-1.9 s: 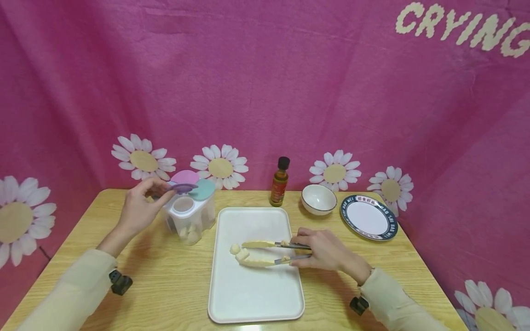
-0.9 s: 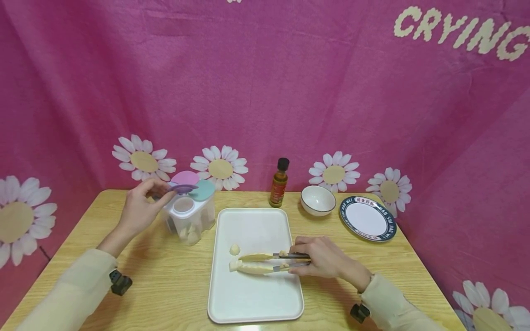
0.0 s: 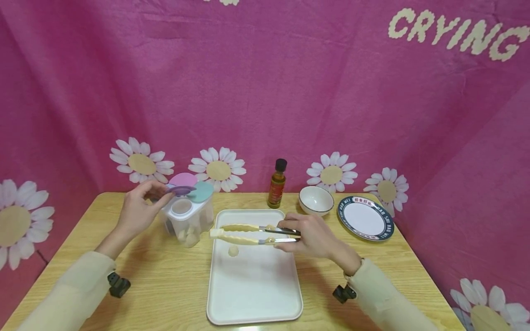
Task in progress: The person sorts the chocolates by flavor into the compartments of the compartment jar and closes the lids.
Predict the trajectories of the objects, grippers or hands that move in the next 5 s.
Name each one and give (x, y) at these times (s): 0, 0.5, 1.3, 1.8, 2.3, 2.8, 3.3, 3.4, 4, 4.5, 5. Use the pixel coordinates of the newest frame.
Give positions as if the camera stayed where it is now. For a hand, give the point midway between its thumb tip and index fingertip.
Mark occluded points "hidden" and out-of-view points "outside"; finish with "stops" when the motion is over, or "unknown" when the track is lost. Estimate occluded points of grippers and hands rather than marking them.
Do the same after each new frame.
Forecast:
metal tongs with yellow tips: (262, 234) (241, 206) (227, 203) (247, 209) (262, 231) (265, 246) (266, 248) (266, 248) (261, 239) (246, 218) (227, 205)
square white chocolate: (216, 233) (196, 203) hidden hidden hidden hidden hidden hidden hidden hidden hidden
round white chocolate: (234, 251) (234, 251) (234, 251) (234, 251) (234, 251) (234, 251) (233, 250) (234, 250) (226, 241) (206, 219) (188, 207)
right hand: (279, 235) (260, 209) (246, 204) (264, 210) (278, 230) (280, 243) (280, 246) (281, 247) (278, 238) (266, 220) (248, 207)

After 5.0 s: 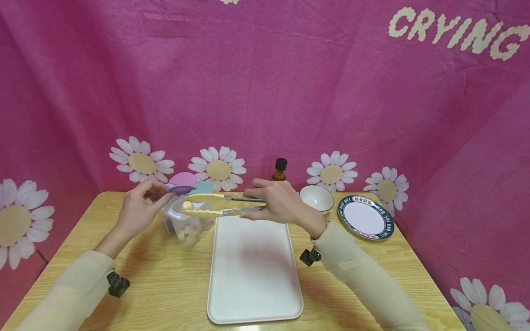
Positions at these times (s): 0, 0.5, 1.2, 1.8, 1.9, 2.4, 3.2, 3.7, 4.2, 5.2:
metal tongs with yellow tips: (227, 204) (222, 201) (239, 208) (276, 220) (283, 224) (314, 244) (334, 250) (337, 253) (339, 257) (340, 257)
right hand: (248, 206) (240, 202) (257, 209) (294, 222) (300, 226) (327, 247) (345, 253) (347, 257) (348, 262) (272, 223)

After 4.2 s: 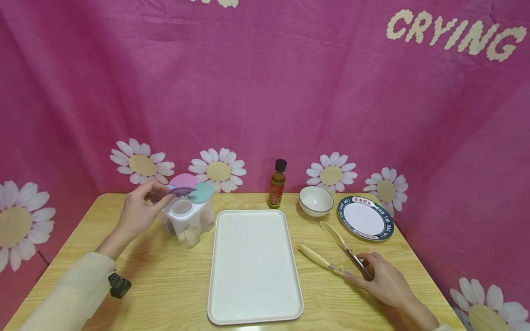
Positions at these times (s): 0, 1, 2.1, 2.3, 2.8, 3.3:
purple jar lid: (181, 191) (181, 191) (181, 192) (180, 193) (177, 201) (179, 206)
left hand: (178, 193) (178, 193) (178, 194) (177, 196) (178, 207) (182, 211)
right hand: (349, 262) (273, 224) (197, 191) (194, 192) (193, 206) (195, 213)

